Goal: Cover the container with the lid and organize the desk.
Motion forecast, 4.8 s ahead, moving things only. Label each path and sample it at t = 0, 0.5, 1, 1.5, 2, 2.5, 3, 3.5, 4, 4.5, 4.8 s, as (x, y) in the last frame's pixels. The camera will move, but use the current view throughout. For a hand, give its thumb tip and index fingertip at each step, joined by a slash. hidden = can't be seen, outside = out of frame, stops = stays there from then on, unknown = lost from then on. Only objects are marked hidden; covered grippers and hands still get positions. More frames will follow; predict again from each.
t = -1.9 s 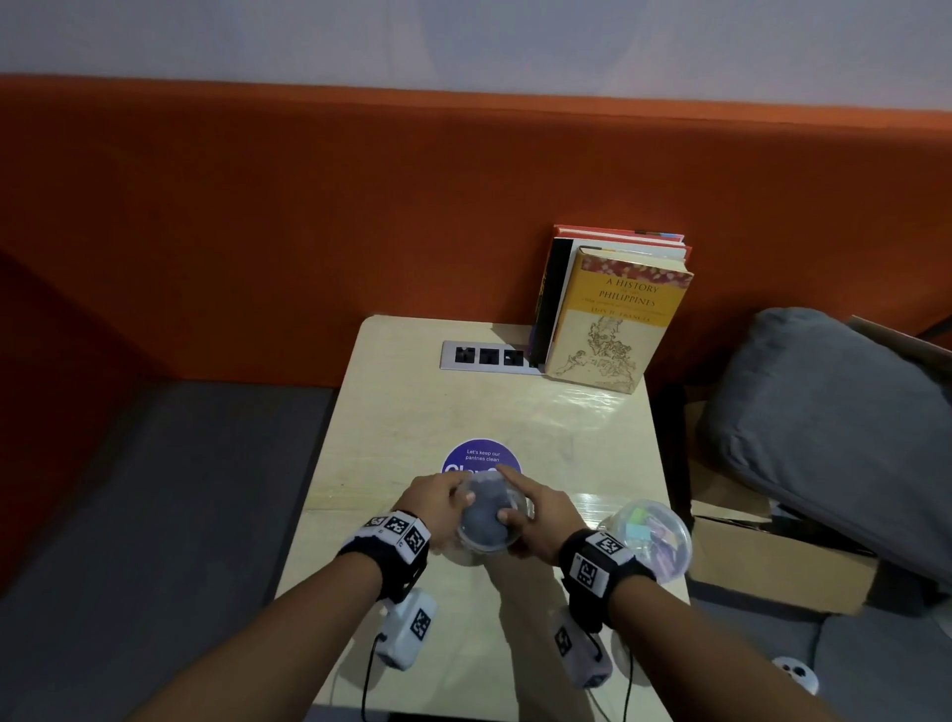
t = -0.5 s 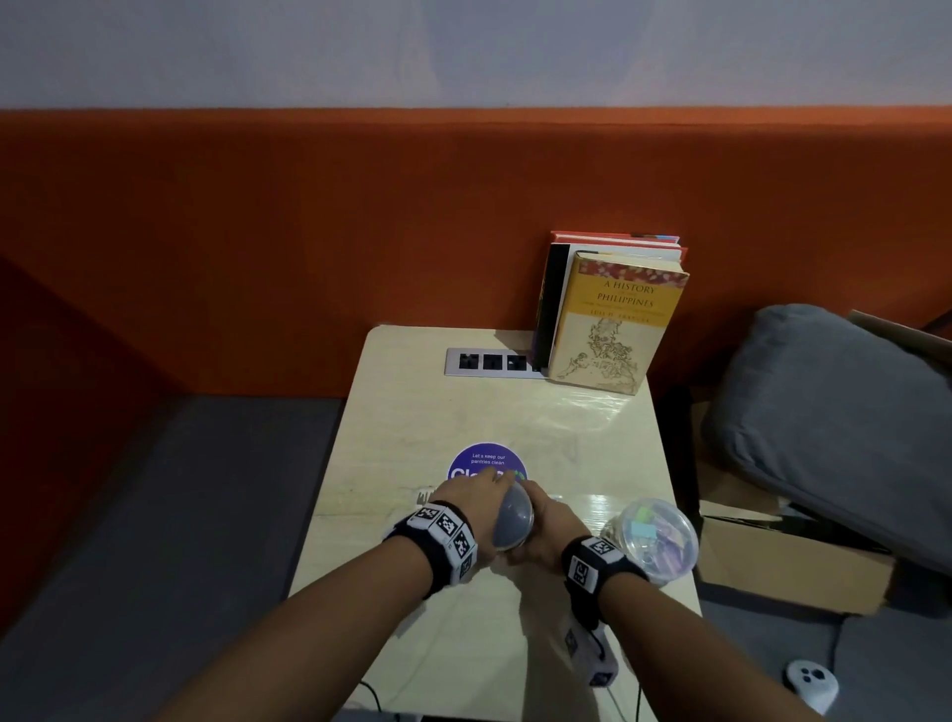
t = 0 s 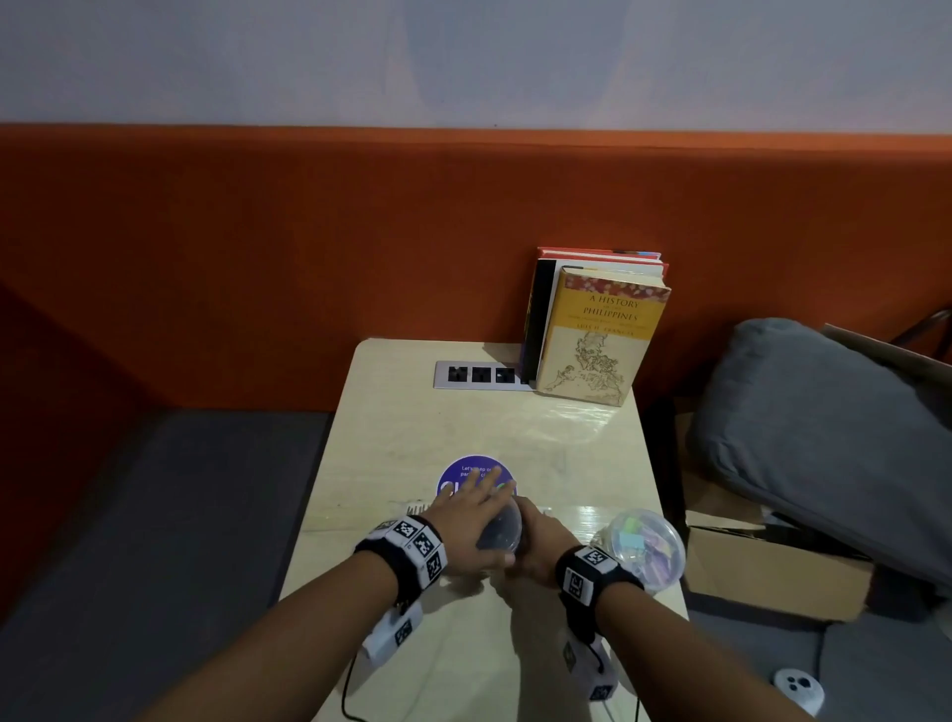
clear round plastic lid: (501, 525) (480, 500) (433, 522) (389, 532) stops
left hand: (511, 560)/(515, 481) (480, 545)/(466, 471) (441, 545)/(436, 483) (479, 527)/(462, 504) (456, 534)/(455, 518) (483, 534)/(478, 504) (485, 524)/(475, 513) (471, 537)/(475, 522) (473, 533)/(492, 504) (475, 535)/(482, 504) (463, 534)/(467, 512)
right hand: (497, 566)/(505, 499) (510, 539)/(501, 484) (507, 541)/(511, 495) (498, 548)/(503, 524) (503, 530)/(499, 519) (498, 538)/(509, 527) (503, 545)/(512, 539) (506, 543)/(485, 513) (500, 537)/(493, 512) (496, 543)/(488, 499) (506, 534)/(497, 514)

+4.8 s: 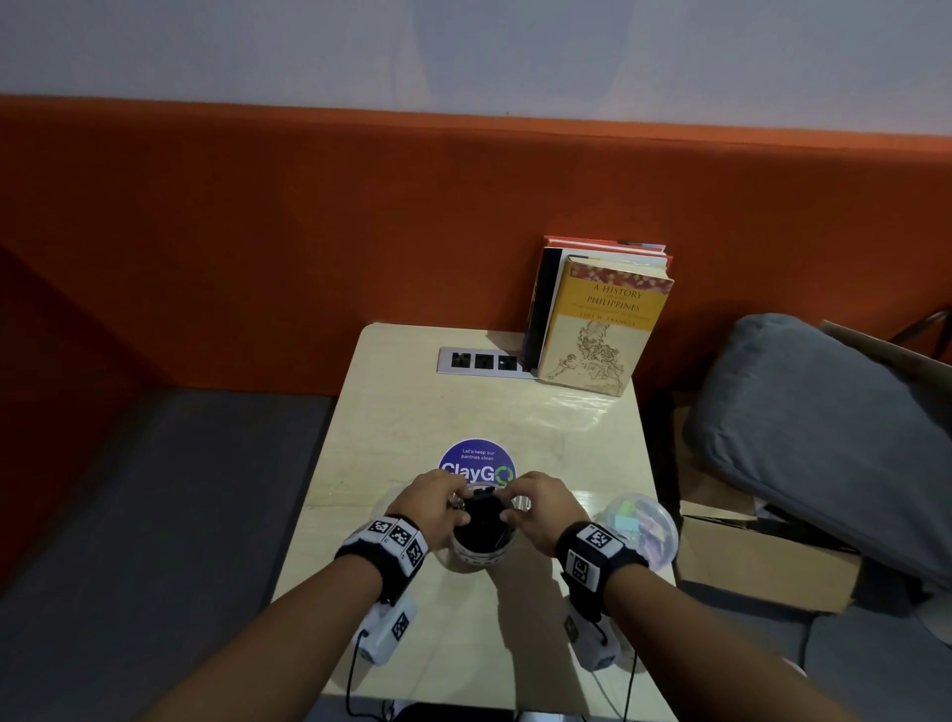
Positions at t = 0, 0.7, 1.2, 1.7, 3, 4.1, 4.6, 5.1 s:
clear round plastic lid: (388, 506) (403, 514) (413, 520) (493, 517) (393, 504) hidden hidden hidden
clear tub of black binder clips: (482, 527) (481, 527) (483, 522) (495, 531) (461, 509) (452, 521) stops
black binder clip: hidden hidden hidden hidden hidden (477, 482) (499, 470) (506, 474)
black binder clip: hidden hidden hidden hidden hidden (442, 484) (442, 464) (444, 471)
left hand: (463, 512)/(467, 491) (470, 517)/(472, 488) (408, 560)/(418, 487) (486, 562)/(502, 486) (378, 485)/(377, 473) (441, 485)/(438, 478) (439, 463)/(437, 461) (445, 475)/(442, 465)
right hand: (504, 512)/(497, 493) (497, 529)/(493, 480) (494, 564)/(499, 477) (506, 531)/(500, 493) (481, 515)/(466, 476) (468, 497)/(488, 490) (494, 484)/(502, 484) (503, 481)/(513, 477)

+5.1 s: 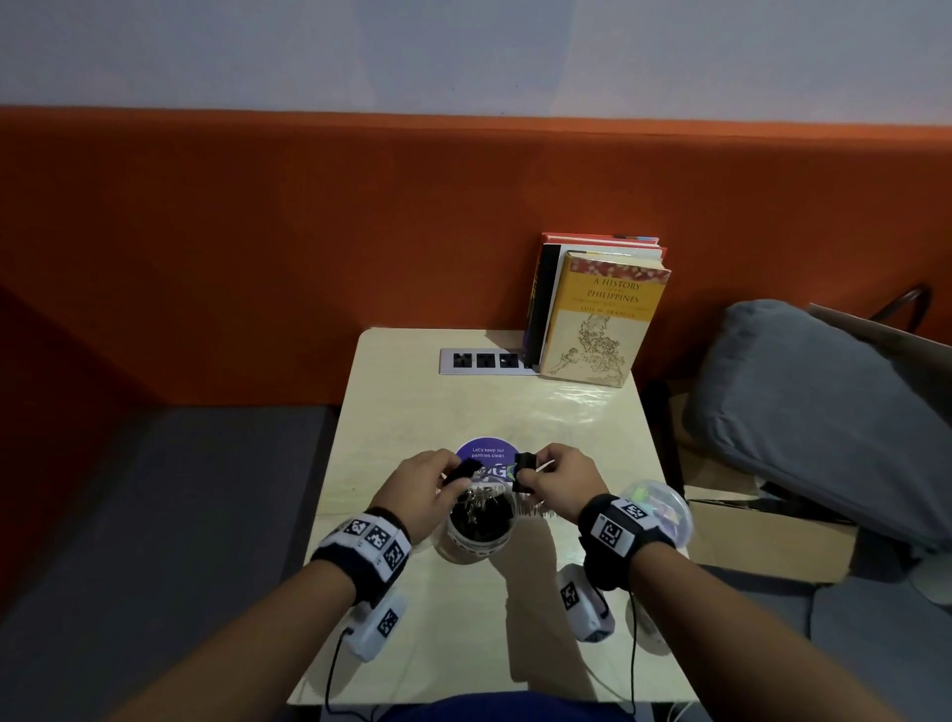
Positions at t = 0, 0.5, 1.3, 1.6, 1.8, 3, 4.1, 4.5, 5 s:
black binder clip: (524, 469) (519, 469) (531, 460) (526, 466) (526, 470) (523, 463) (493, 475) (490, 481) (488, 480)
left hand: (464, 473)/(459, 464) (478, 482)/(469, 465) (454, 554)/(468, 534) (474, 481)/(479, 478) (469, 471)/(474, 468) (465, 478)/(456, 470) (466, 488)/(468, 468) (458, 485)/(461, 486) (458, 487)/(463, 483)
right hand: (522, 476)/(531, 472) (515, 479)/(521, 459) (527, 462)/(536, 450) (519, 470)/(532, 457) (508, 474)/(530, 457) (514, 470)/(517, 455) (499, 485)/(497, 469) (506, 488)/(509, 486) (494, 480)/(493, 478)

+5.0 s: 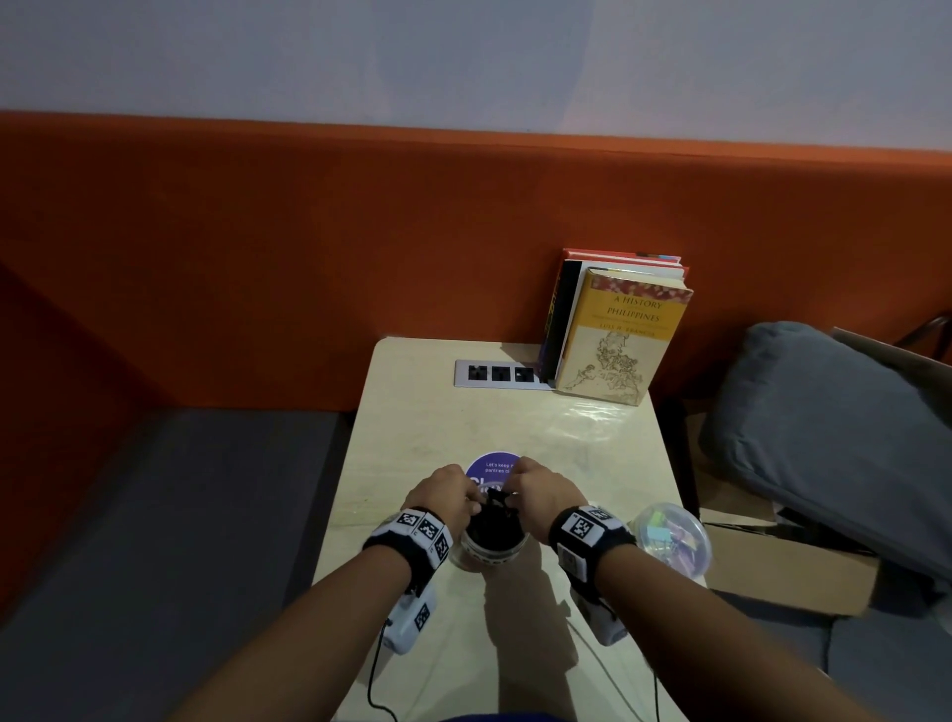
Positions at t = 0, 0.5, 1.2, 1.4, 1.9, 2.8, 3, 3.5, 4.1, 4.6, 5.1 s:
left hand: (473, 502)/(477, 499) (474, 509)/(480, 497) (473, 484)/(462, 503) (479, 490)/(469, 502) (479, 489)/(470, 498) (477, 491)/(468, 498) (485, 505)/(480, 490) (487, 506)/(491, 482) (478, 516)/(481, 495) (490, 527)/(482, 501) (491, 522)/(470, 514)
right hand: (509, 497)/(508, 495) (510, 498)/(510, 498) (532, 488)/(534, 500) (529, 485)/(533, 499) (527, 488)/(543, 503) (500, 498)/(515, 509) (499, 506)/(511, 515) (513, 524)/(507, 499) (505, 528)/(494, 501) (505, 526)/(518, 518) (506, 519)/(523, 513)

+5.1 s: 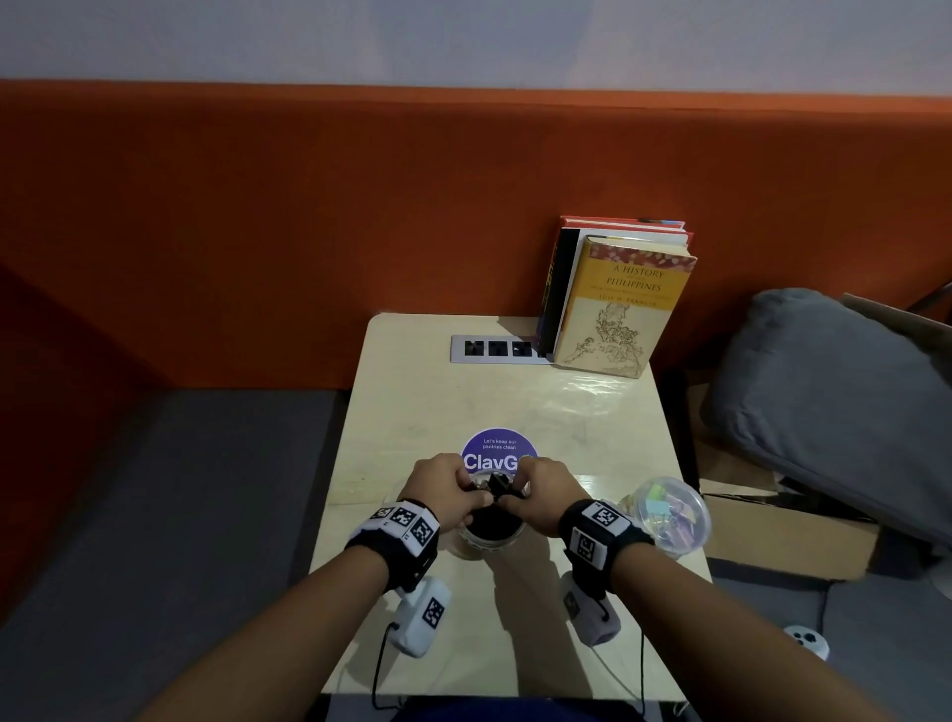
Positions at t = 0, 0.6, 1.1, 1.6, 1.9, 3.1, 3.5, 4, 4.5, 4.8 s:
clear round plastic lid: hidden hidden hidden (449, 503) (449, 503) (449, 503) (443, 512) (489, 482) (557, 507) (539, 504)
clear tub of black binder clips: (489, 518) (489, 518) (489, 518) (489, 518) (489, 518) (489, 518) (500, 523) (501, 518) (518, 523) (502, 524)
left hand: (486, 499)/(465, 492) (471, 488)/(454, 493) (463, 507)/(460, 508) (479, 512)/(483, 503) (479, 506)/(477, 502) (460, 486)/(449, 477) (424, 560)/(433, 486) (464, 521)/(451, 443) (513, 555)/(522, 470) (489, 494)/(494, 459)
right hand: (503, 496)/(519, 489) (500, 499)/(519, 489) (500, 500)/(518, 489) (501, 497)/(519, 489) (502, 493)/(519, 488) (515, 486)/(502, 476) (512, 496)/(507, 473) (502, 562)/(505, 474) (513, 515)/(508, 481) (515, 511)/(501, 483)

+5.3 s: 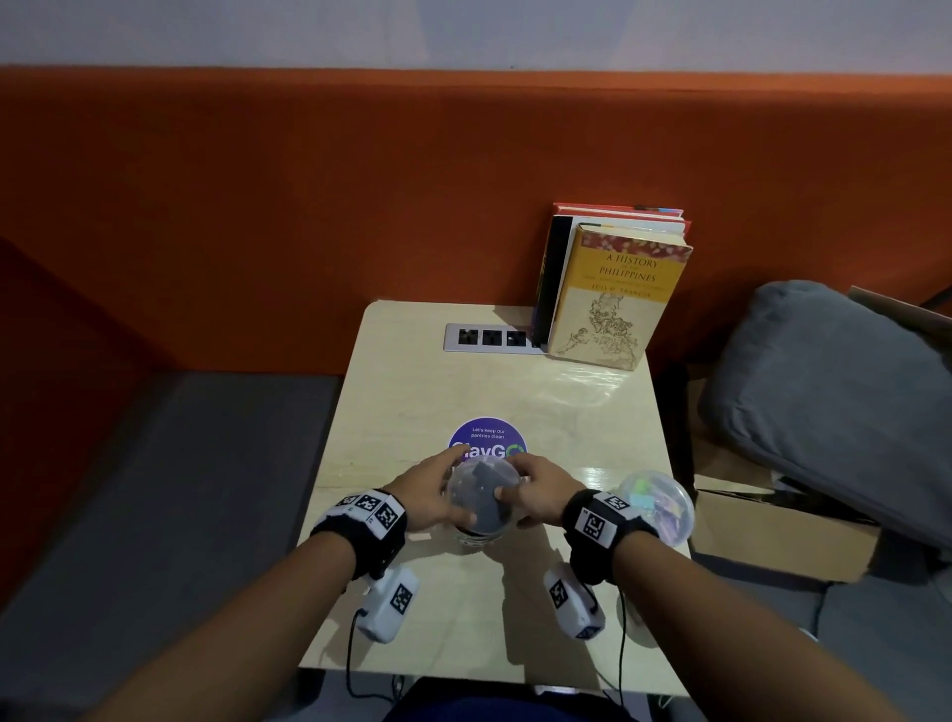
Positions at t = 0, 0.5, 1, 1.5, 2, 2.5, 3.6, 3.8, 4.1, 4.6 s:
clear round plastic lid: (482, 494) (515, 491) (546, 483) (524, 491) (528, 490) (536, 487) (510, 488) (512, 504) (502, 487) (495, 488)
black binder clip: hidden hidden (497, 455) (469, 447) (481, 466) (477, 467) hidden hidden hidden hidden
left hand: (474, 519)/(467, 448) (481, 493)/(492, 442) (492, 456)/(497, 437) (469, 453)/(464, 462) (478, 473)/(467, 472) (474, 475)/(457, 474) (476, 514)/(466, 493) (479, 519)/(479, 472) (472, 494)/(476, 459) (486, 486)/(490, 471)
right hand: (496, 492)/(492, 472) (535, 475)/(523, 466) (563, 464)/(541, 453) (545, 470)/(529, 464) (547, 468)/(535, 462) (554, 477)/(543, 461) (528, 459)/(525, 457) (528, 474)/(522, 469) (519, 468)/(519, 465) (517, 471)/(510, 464)

